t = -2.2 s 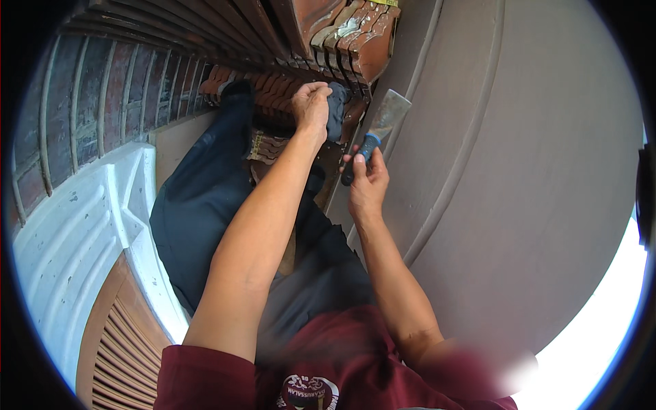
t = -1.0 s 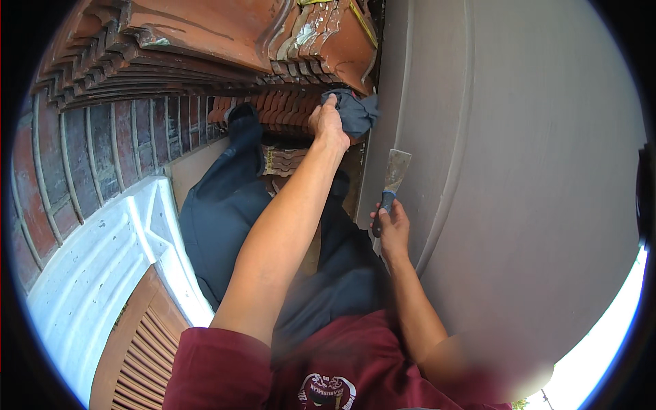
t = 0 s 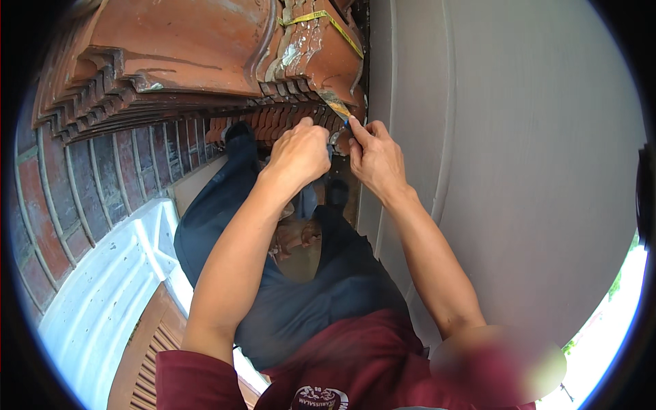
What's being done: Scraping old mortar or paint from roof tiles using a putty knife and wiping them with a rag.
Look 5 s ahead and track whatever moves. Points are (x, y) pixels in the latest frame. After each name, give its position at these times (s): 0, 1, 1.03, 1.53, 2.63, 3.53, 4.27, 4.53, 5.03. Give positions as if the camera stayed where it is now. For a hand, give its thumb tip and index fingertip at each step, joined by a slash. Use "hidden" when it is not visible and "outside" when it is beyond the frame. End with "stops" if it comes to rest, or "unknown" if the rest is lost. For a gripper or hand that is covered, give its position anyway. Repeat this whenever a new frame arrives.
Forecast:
blue-handled putty knife: (344, 118) (342, 105) (343, 108) (377, 145) (371, 136) (336, 111) (353, 147) (365, 187) (362, 204)
dark gray rag: (329, 151) (262, 154) (262, 154) (309, 111) (327, 171) (313, 137) (321, 91) (277, 91) (278, 76)
left hand: (321, 151)/(320, 141) (308, 154)/(308, 150) (307, 154)/(306, 149) (300, 93)/(302, 93) (322, 142)/(324, 135) (302, 136)/(301, 129) (313, 84)/(325, 70) (316, 88)/(314, 84) (309, 86)/(312, 81)
right hand: (357, 142)/(356, 120) (357, 129)/(351, 107) (358, 130)/(351, 109) (381, 165)/(385, 148) (379, 159)/(381, 142) (342, 127)/(342, 112) (357, 166)/(363, 153) (366, 203)/(371, 192) (364, 219)/(368, 209)

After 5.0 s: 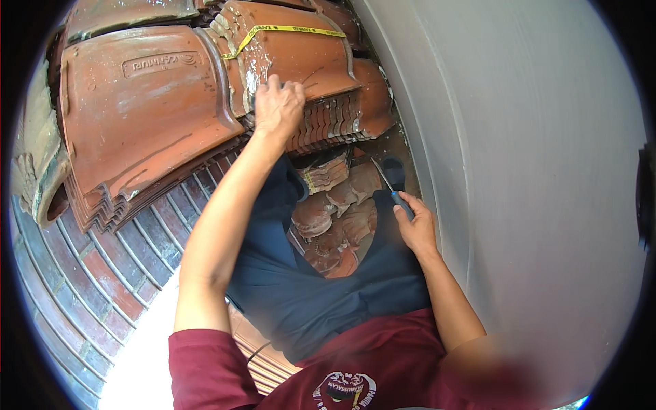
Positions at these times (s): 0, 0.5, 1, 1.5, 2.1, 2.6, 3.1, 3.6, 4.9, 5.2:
blue-handled putty knife: (393, 191) (378, 171) (345, 130) (300, 119) (302, 105) (284, 103) stops
dark gray rag: (254, 105) (282, 131) (311, 144) (281, 116) (297, 122) (311, 106) stops
left hand: (288, 98)/(290, 92) (261, 130)/(261, 120) (300, 138)/(299, 133) (256, 109)/(259, 105) (276, 115)/(287, 113) (277, 98)/(290, 103) stops
right hand: (398, 206)/(401, 193) (386, 192)/(390, 173) (355, 154)/(360, 124) (305, 142)/(310, 115) (304, 129)/(312, 102) (284, 132)/(292, 103) (280, 131)/(291, 103) (281, 132)/(291, 100) (283, 137)/(293, 106) (284, 138)/(295, 106)

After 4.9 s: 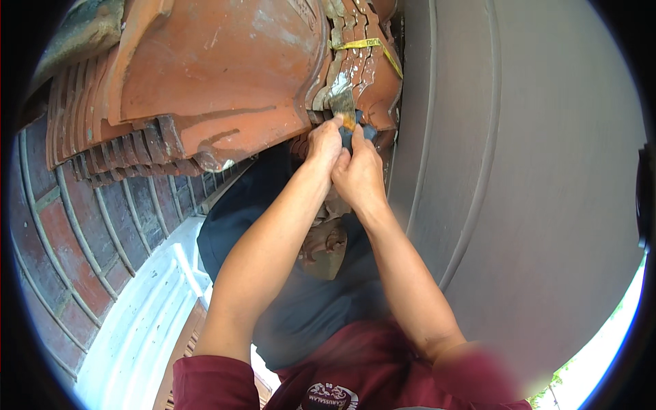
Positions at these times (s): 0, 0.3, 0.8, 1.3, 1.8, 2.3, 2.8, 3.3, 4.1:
blue-handled putty knife: (346, 123) (350, 123) (361, 131) (403, 177) (395, 144) (355, 129) (355, 125) stops
dark gray rag: (365, 132) (370, 132) (361, 148) (331, 100) (344, 114) (342, 145) (344, 147) hidden hidden
left hand: (341, 112)/(348, 121) (344, 110)/(351, 119) (345, 120)/(350, 124) (347, 120)/(334, 93) (350, 140)/(350, 116) (343, 109)/(348, 117) (347, 101)/(352, 114) stops
right hand: (346, 153)/(363, 127) (348, 154)/(365, 129) (367, 156)/(378, 127) (398, 196)/(409, 175) (391, 168)/(398, 148) (353, 139)/(352, 130) (353, 132)/(349, 130) (349, 132)/(348, 128) (350, 132)/(349, 124)

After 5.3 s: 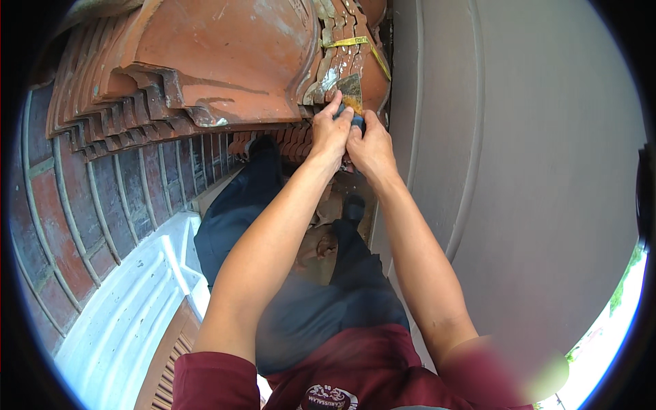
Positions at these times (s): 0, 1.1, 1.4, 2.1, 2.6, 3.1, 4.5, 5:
blue-handled putty knife: (354, 110) (364, 81) (364, 80) (351, 94) (382, 119) (371, 111) (370, 116) (368, 101)
left hand: (353, 108)/(338, 92) (356, 147)/(331, 97) (348, 147)/(332, 97) (347, 148)/(330, 98) (349, 147)/(328, 106) (353, 135)/(350, 84) (378, 174)/(355, 103) (380, 154)/(354, 93)
right hand: (359, 127)/(360, 122) (365, 95)/(376, 94) (363, 103)/(375, 95) (356, 108)/(370, 101) (371, 94)/(374, 104) (360, 84)/(362, 92) (363, 82)/(363, 89) (361, 78)/(367, 80)

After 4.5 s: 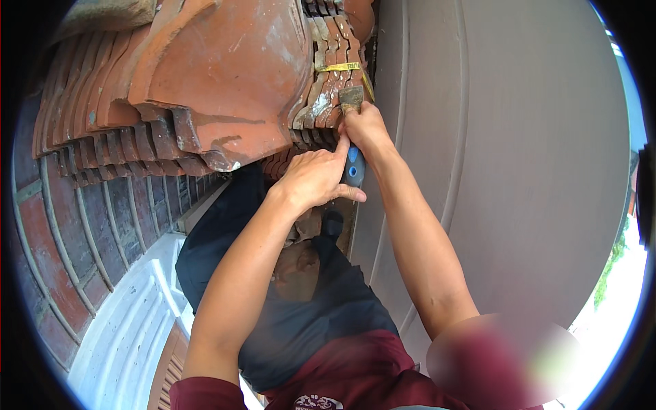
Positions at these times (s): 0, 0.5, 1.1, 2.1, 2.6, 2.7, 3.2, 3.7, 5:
blue-handled putty knife: (353, 138) (350, 124) (349, 120) (354, 126) (346, 119) (349, 119) (346, 117) (327, 117) (364, 189)
left hand: (362, 199)/(340, 128) (364, 179)/(339, 118) (362, 178)/(338, 118) (367, 179)/(341, 120) (369, 167)/(337, 112) (370, 167)/(338, 111) (364, 166)/(338, 110) (345, 158)/(326, 111) (331, 189)/(321, 174)
right hand: (346, 104)/(345, 111) (344, 101)/(350, 102) (351, 94)/(354, 98) (346, 96)/(346, 100) (340, 95)/(340, 99) (342, 97)/(342, 101) (337, 95)/(339, 99) (324, 91)/(329, 96) (366, 173)/(358, 174)

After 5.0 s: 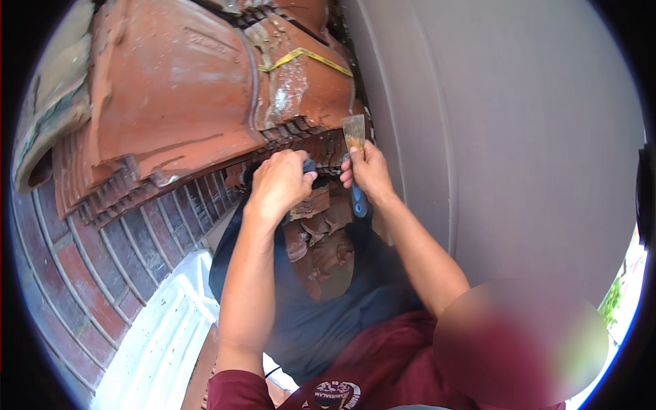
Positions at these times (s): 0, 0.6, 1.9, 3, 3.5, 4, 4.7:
blue-handled putty knife: (357, 164) (319, 143) (295, 85) (301, 69) (301, 79) (302, 86) (298, 66)
dark gray rag: (309, 166) (296, 144) hidden hidden hidden (280, 146) (281, 145)
left hand: (313, 173)/(302, 162) (294, 153)/(285, 150) (303, 165)/(295, 162) (299, 163)/(291, 161) (297, 156)/(290, 155) stops
right hand: (353, 148)/(347, 151) (306, 123)/(306, 132) (301, 91)/(316, 86) (306, 84)/(320, 77) (306, 88)/(318, 78) (305, 89)/(314, 80) (301, 81)/(315, 73)

